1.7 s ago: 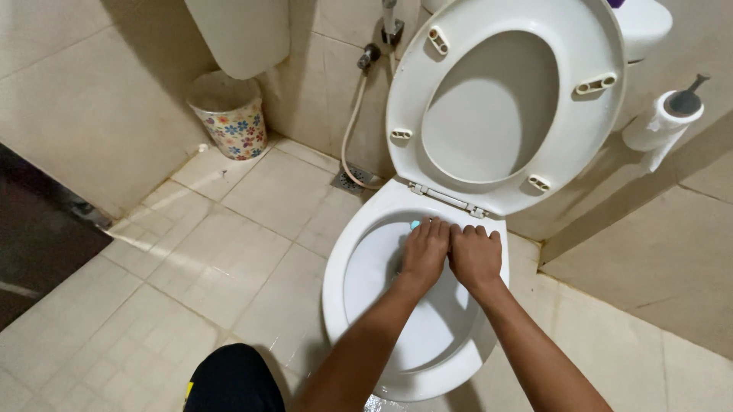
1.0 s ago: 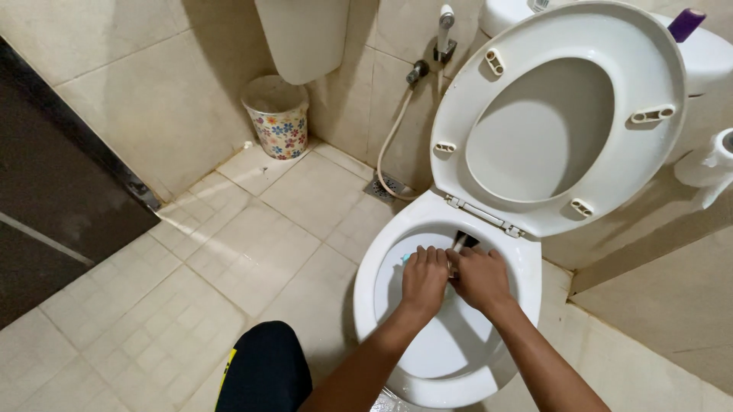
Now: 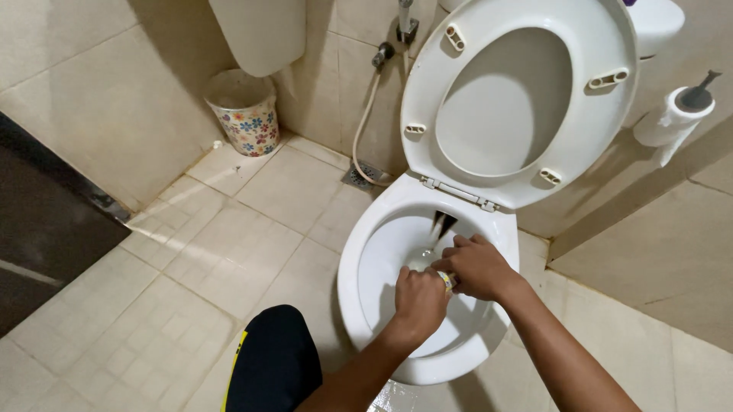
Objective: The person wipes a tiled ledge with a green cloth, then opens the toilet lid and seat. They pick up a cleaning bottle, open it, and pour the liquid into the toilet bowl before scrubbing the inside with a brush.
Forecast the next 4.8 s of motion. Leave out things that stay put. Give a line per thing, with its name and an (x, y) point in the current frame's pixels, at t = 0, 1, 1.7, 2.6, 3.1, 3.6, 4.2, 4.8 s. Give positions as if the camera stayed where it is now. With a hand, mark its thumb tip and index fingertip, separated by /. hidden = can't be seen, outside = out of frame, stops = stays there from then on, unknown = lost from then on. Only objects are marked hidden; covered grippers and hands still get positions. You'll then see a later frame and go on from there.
small cleaner bottle with yellow and blue label: (443, 280) (473, 302) (473, 252) (409, 231) (409, 234) (438, 241) (467, 272) (447, 303)
left hand: (448, 295)/(434, 292) (481, 317)/(469, 308) (470, 263)/(471, 248) (407, 240)/(402, 232) (405, 241)/(400, 236) (436, 247)/(432, 231) (466, 278)/(462, 265) (448, 316)/(439, 301)
right hand: (456, 293)/(433, 272) (484, 294)/(490, 293) (480, 251)/(481, 250) (414, 233)/(413, 224) (417, 236)/(413, 226) (446, 246)/(447, 233) (471, 272)/(476, 266) (456, 300)/(452, 297)

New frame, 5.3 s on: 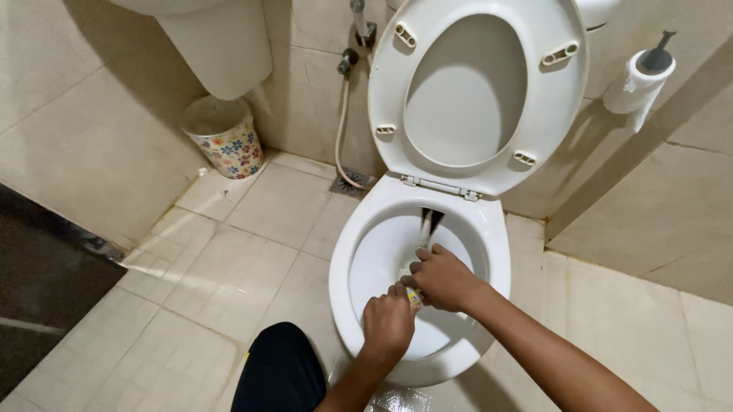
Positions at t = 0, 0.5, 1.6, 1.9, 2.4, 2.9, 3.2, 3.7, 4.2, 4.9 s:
small cleaner bottle with yellow and blue label: (412, 295) (404, 255) (440, 230) (424, 233) (408, 245) (441, 232) (436, 234) (415, 238) (408, 257) (449, 301)
left hand: (419, 307)/(403, 296) (389, 261)/(392, 250) (431, 241)/(436, 217) (413, 247)/(418, 220) (401, 259)/(400, 232) (434, 244)/(435, 222) (428, 245)/(430, 223) (412, 250)/(406, 225) (406, 268)/(394, 244) (459, 317)/(453, 300)
right hand: (423, 300)/(411, 286) (411, 265)/(405, 242) (444, 246)/(449, 227) (429, 247)/(429, 225) (416, 258)/(414, 236) (447, 247)/(447, 229) (442, 247)/(443, 228) (424, 247)/(420, 230) (418, 266)/(405, 245) (475, 312)/(464, 295)

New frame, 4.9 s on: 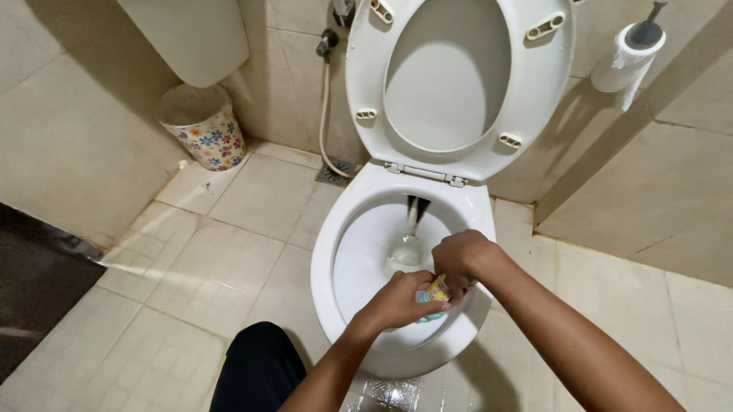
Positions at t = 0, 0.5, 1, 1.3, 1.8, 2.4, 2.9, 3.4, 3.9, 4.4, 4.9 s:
small cleaner bottle with yellow and blue label: (439, 291) (454, 276) (442, 230) (421, 223) (392, 265) (388, 231) (423, 220) (446, 234) (456, 270) (409, 279) (404, 230)
left hand: (448, 308)/(442, 290) (465, 291)/(456, 269) (455, 247)/(447, 228) (420, 238)/(420, 214) (392, 277)/(378, 254) (393, 265)/(377, 226) (420, 258)/(415, 216) (439, 273)/(437, 229) (442, 291)/(445, 259) (412, 308)/(394, 273) (402, 260)/(393, 220)
right hand: (465, 301)/(453, 285) (472, 291)/(467, 264) (453, 235)/(460, 232) (429, 235)/(435, 220) (401, 276)/(385, 253) (399, 244)/(391, 220) (437, 233)/(434, 215) (462, 245)/(460, 237) (477, 270)/(467, 262) (425, 295)/(406, 269) (411, 249)/(412, 221)

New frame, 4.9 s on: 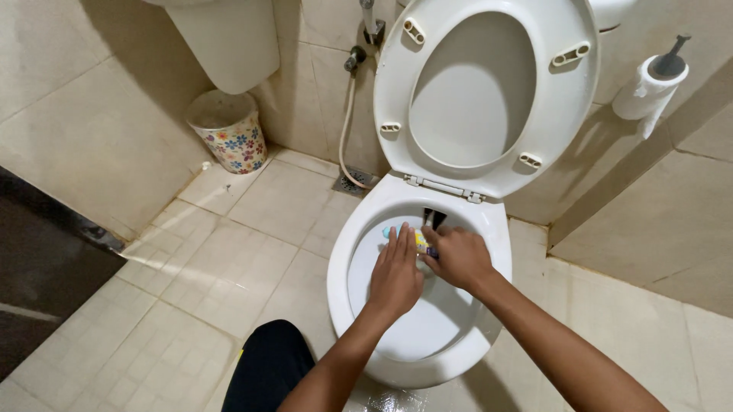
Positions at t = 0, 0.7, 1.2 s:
small cleaner bottle with yellow and blue label: (419, 241) (454, 234) (413, 245)
left hand: (415, 271)/(409, 230) (444, 270)/(446, 226) (404, 281)/(404, 241)
right hand: (425, 260)/(427, 233) (457, 254)/(466, 235) (424, 262)/(423, 239)

